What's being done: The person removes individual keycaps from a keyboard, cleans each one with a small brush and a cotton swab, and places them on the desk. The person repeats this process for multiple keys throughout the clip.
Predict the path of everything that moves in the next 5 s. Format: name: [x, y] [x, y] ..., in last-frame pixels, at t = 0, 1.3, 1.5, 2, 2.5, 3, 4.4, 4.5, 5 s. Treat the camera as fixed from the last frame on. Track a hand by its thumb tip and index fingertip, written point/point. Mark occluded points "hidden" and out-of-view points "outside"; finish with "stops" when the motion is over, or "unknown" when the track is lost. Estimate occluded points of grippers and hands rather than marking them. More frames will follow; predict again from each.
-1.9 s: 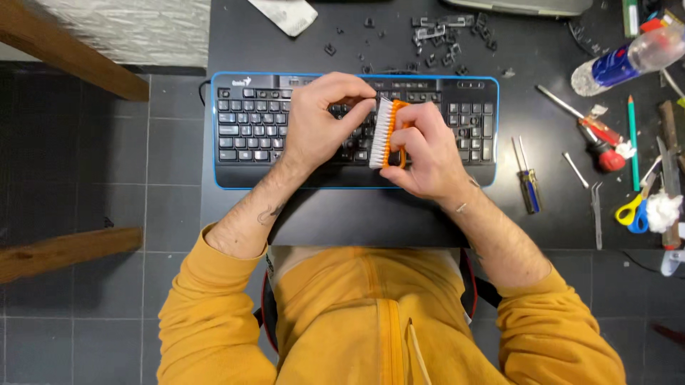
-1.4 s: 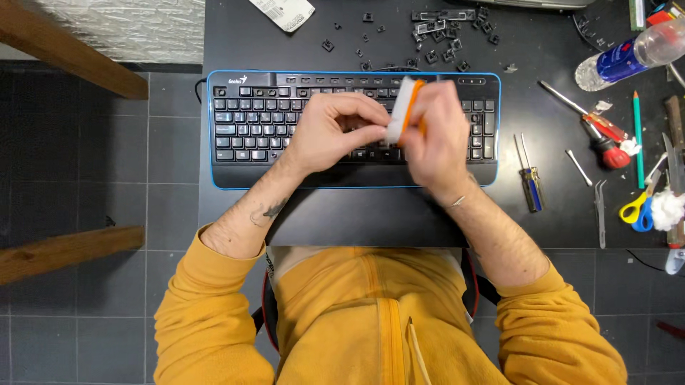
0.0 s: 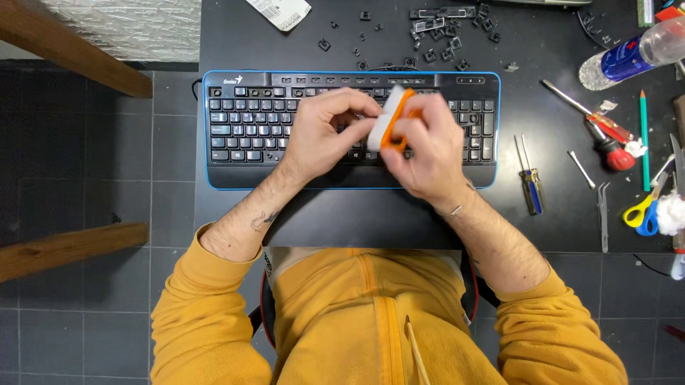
orange brush with white bristles: [391, 119] [427, 85] [425, 104] [410, 133] [429, 94] [407, 106] [385, 112] stops
black keycap: [379, 118] [381, 113] [378, 122] [379, 119] [370, 108] [370, 110] [217, 91] stops
left hand: [378, 119]/[378, 108] [377, 119]/[378, 104] [378, 126]/[376, 106] [378, 124]/[374, 108] [371, 111]/[363, 106] [372, 115]/[371, 97] [222, 96]/[217, 84] stops
right hand: [387, 150]/[400, 140] [403, 115]/[422, 115] [417, 133]/[429, 128] [402, 178]/[416, 156] [410, 123]/[422, 122] [391, 139]/[409, 129] [371, 142]/[386, 133] stops

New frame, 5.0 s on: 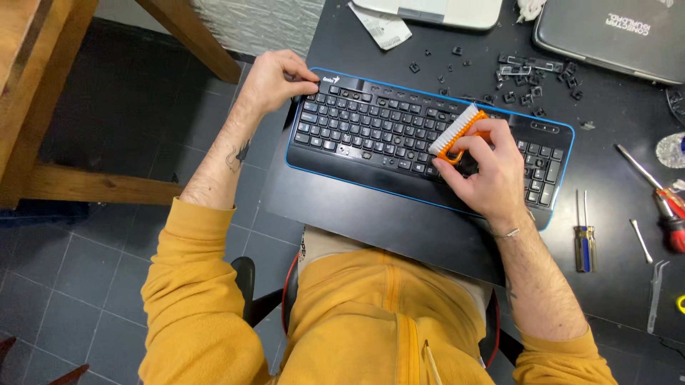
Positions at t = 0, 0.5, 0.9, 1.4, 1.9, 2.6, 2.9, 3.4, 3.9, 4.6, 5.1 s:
orange brush with white bristles: [459, 133] [457, 132] [454, 135] [448, 140] [430, 158] [432, 155] [439, 149] [467, 150] [481, 159] [503, 126] [500, 127]
black keycap: [414, 67] [414, 67] [414, 67] [414, 67] [414, 67] [432, 50] [438, 58] [458, 131] [461, 131] [460, 134] [452, 124]
left hand: [318, 88]/[317, 79] [320, 86]/[316, 82] [321, 84]/[318, 80] [314, 76]/[313, 75] [348, 57]/[366, 41] [422, 56]/[430, 53] [433, 61]/[443, 51] [456, 137]/[462, 121] [456, 138]/[462, 123] [458, 142]/[458, 135] [452, 132]/[456, 120]
right hand: [438, 156]/[455, 150] [438, 157]/[453, 151] [436, 159]/[450, 153] [431, 166]/[445, 158] [417, 186]/[430, 176] [418, 185]/[433, 176] [421, 178]/[437, 168] [462, 175]/[469, 164] [497, 179]/[494, 174] [492, 144]/[502, 148] [485, 142]/[499, 147]

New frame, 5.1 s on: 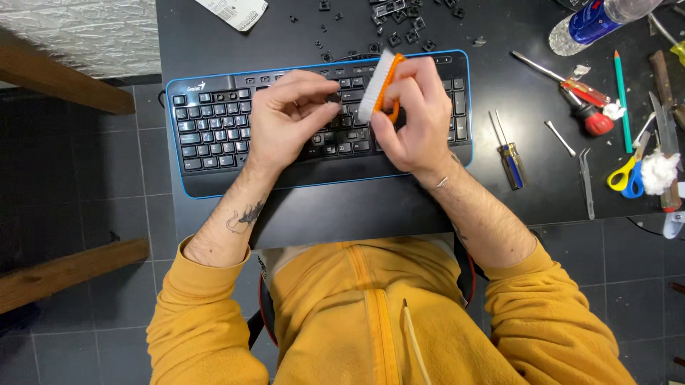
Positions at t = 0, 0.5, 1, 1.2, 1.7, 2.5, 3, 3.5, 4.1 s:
orange brush with white bristles: [381, 87] [359, 132] [354, 124] [380, 90] [386, 92] [368, 94] [381, 73] [368, 87] [359, 106]
black keycap: [335, 97] [344, 105] [342, 113] [343, 110] [334, 95] [342, 110] [336, 99] [341, 110] [341, 112]
right hand: [371, 108]/[389, 108] [354, 171]/[368, 146] [345, 164]/[362, 143] [359, 125]/[381, 118] [374, 122]/[389, 115] [343, 133]/[369, 127] [355, 109]/[375, 106] [345, 122]/[366, 115] [349, 152]/[361, 134]

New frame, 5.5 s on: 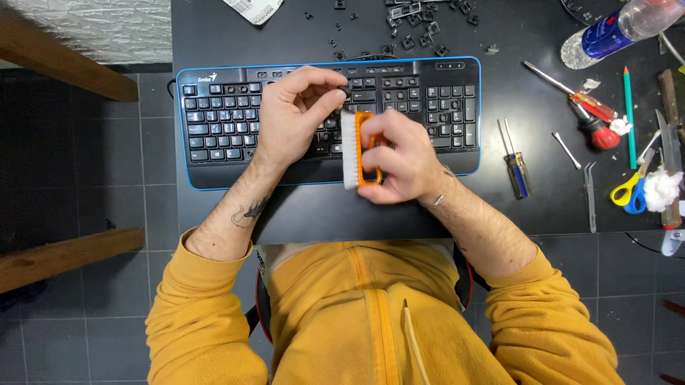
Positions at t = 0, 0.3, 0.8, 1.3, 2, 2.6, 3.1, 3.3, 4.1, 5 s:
orange brush with white bristles: [356, 150] [371, 141] [390, 91] [389, 87] [398, 79] [382, 88] [403, 76] [398, 80] [386, 90] [382, 93]
black keycap: [346, 91] [352, 97] [360, 110] [358, 109] [359, 104] [359, 107] [257, 53] [221, 67] [237, 86] [233, 85]
left hand: [343, 95]/[345, 83] [349, 100]/[345, 93] [359, 113]/[360, 107] [359, 114]/[358, 103] [354, 107]/[357, 98] [356, 108]/[360, 96] [260, 59]/[255, 45] [226, 69]/[226, 58] [237, 89]/[235, 79] [237, 89]/[231, 85]
right hand: [360, 186]/[367, 162] [381, 182]/[383, 157] [373, 114]/[394, 114] [371, 122]/[393, 118] [385, 106]/[402, 110] [371, 118]/[389, 114] [391, 95]/[408, 101] [387, 100]/[404, 104] [376, 110]/[393, 111] [373, 113]/[390, 116]

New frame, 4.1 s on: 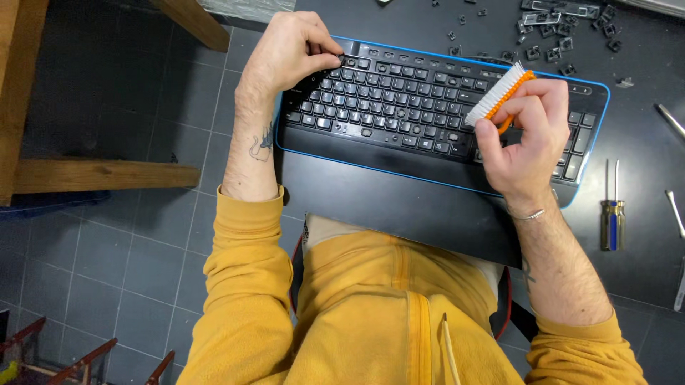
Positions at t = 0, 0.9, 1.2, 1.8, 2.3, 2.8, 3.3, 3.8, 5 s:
orange brush with white bristles: [500, 97] [496, 99] [494, 99] [495, 100] [491, 102] [489, 102] [489, 101] [487, 102] [470, 108]
right hand: [481, 115]/[498, 121] [479, 117]/[494, 125] [478, 117]/[493, 124] [478, 121]/[494, 125] [472, 122]/[490, 126] [471, 121]/[488, 127] [470, 122]/[489, 127] [468, 122]/[487, 126] [454, 126]/[472, 130]

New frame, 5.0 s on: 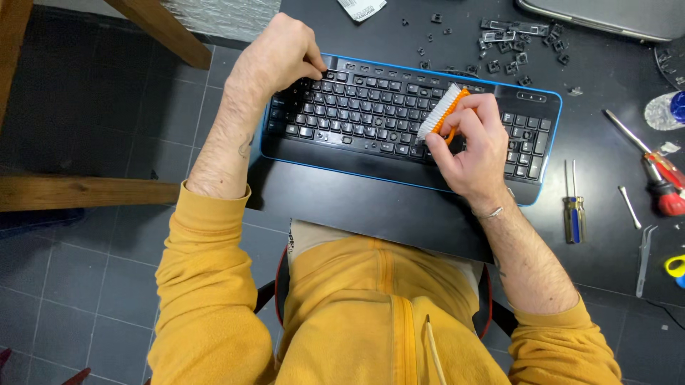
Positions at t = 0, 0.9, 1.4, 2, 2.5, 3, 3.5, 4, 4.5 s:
orange brush with white bristles: [443, 114] [442, 124] [436, 127] [445, 118] [463, 114] [492, 96] [445, 145] [448, 144] [447, 129]
black keycap: [437, 18] [437, 18] [433, 39] [428, 71] [447, 111] [441, 110] [430, 85] [439, 91] [444, 102]
left hand: [319, 76]/[320, 70] [417, 14]/outside [439, 13]/[449, 9] [429, 81]/[431, 61] [443, 118]/[449, 103] [438, 117]/[443, 101] [428, 92]/[430, 64] [433, 93]/[433, 82] [440, 105]/[441, 94]
right hand: [430, 131]/[446, 134] [424, 142]/[444, 142] [416, 152]/[437, 148] [425, 144]/[444, 142] [448, 135]/[461, 137] [463, 121]/[480, 125] [444, 178]/[450, 166] [441, 177]/[451, 163] [442, 153]/[454, 148]

